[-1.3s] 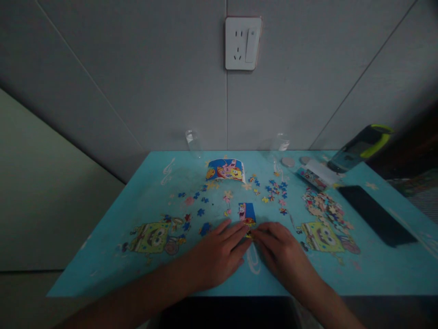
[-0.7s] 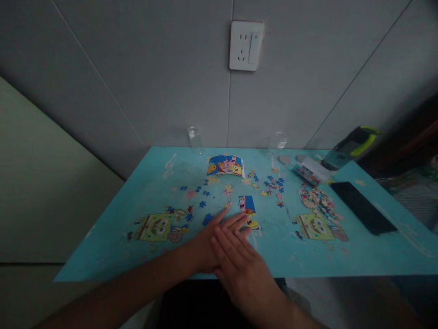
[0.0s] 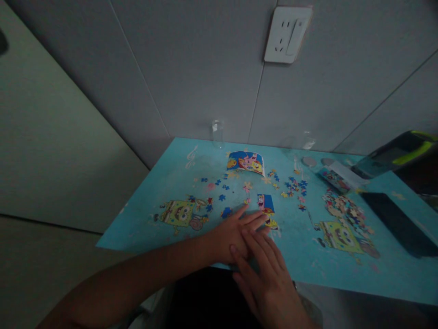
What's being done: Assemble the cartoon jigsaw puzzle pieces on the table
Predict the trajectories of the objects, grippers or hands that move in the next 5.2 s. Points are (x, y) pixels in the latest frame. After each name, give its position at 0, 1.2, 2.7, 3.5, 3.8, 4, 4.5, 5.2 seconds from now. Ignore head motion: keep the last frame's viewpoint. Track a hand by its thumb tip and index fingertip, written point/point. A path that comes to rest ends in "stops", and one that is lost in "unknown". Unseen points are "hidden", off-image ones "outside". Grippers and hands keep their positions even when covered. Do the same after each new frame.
yellow puzzle piece: (284, 195) (284, 195) (284, 195) (284, 195) (284, 195) (284, 195) (284, 196) (275, 207)
left hand: (262, 253)/(272, 231) (228, 175)/(235, 169) (251, 213)/(256, 210) (251, 220)/(258, 214) (252, 221)/(259, 216) (252, 222)/(259, 217) (252, 221)/(258, 217) (258, 235)/(266, 219)
right hand: (243, 269)/(232, 247) (306, 177)/(302, 175) (283, 198)/(283, 197) (288, 199)/(282, 197) (286, 192)/(280, 190) (279, 190)/(276, 185) (286, 201)/(285, 199) (280, 211)/(276, 214)

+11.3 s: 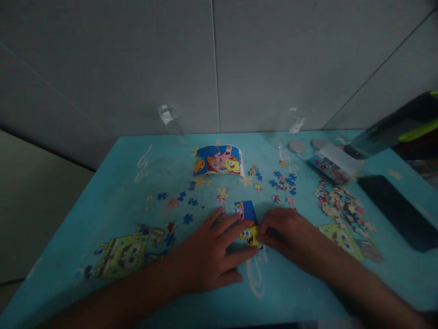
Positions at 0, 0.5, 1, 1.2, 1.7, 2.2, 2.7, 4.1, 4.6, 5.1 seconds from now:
left hand: (243, 280)/(260, 254) (240, 277)/(258, 251) (239, 291)/(251, 257) (236, 279)/(243, 255) (227, 263)/(233, 242) (217, 244)/(224, 229) (181, 196)/(187, 190) (209, 223)/(220, 219) (212, 223)/(218, 222) (212, 229)/(219, 224)
right hand: (261, 237)/(263, 239) (265, 226)/(265, 230) (255, 254)/(240, 225) (254, 252)/(240, 227) (259, 243)/(246, 216) (258, 238)/(246, 209) (277, 199)/(267, 192) (273, 204)/(264, 197) stops

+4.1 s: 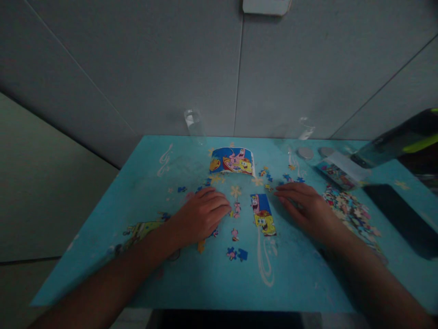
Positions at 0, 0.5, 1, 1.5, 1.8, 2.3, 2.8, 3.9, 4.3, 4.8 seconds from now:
left hand: (224, 214)/(233, 211) (226, 215)/(230, 215) (226, 219)/(232, 216) (236, 248)/(234, 233) (234, 245)/(234, 233) (208, 200)/(206, 201) (198, 184)/(190, 190) (176, 162)/(172, 178) (180, 163)/(179, 176) (208, 187)/(205, 190)
right hand: (283, 201)/(274, 195) (283, 200)/(274, 195) (283, 200)/(274, 194) (282, 200)/(273, 195) (282, 201)/(273, 194) (284, 200)/(274, 196) (284, 200)/(276, 195) (281, 208)/(270, 201) (218, 251)/(207, 230) (208, 216)/(185, 193)

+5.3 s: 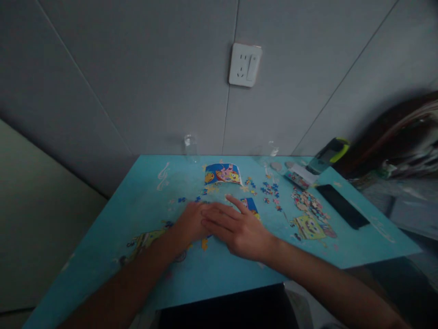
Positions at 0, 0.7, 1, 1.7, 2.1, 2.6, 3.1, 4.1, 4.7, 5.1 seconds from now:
right hand: (219, 230)/(203, 225) (289, 186)/(279, 183) (292, 184)/(284, 182) (283, 189)/(276, 186) (283, 188)/(277, 186) (283, 188)/(277, 186) (282, 189)/(276, 187) stops

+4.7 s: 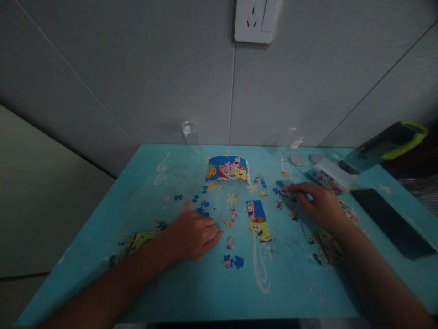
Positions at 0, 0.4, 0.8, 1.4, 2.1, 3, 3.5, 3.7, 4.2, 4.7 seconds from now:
left hand: (220, 232)/(207, 238) (220, 233)/(207, 238) (220, 233)/(207, 238) (220, 231)/(211, 233) (222, 227)/(224, 222) stops
right hand: (298, 193)/(288, 189) (298, 193)/(288, 189) (298, 193)/(288, 189) (297, 194)/(288, 189) (297, 193)/(287, 189) (300, 191)/(291, 188) (305, 189)/(295, 186) (305, 188)/(296, 186) (306, 188)/(297, 186) (296, 203)/(292, 200)

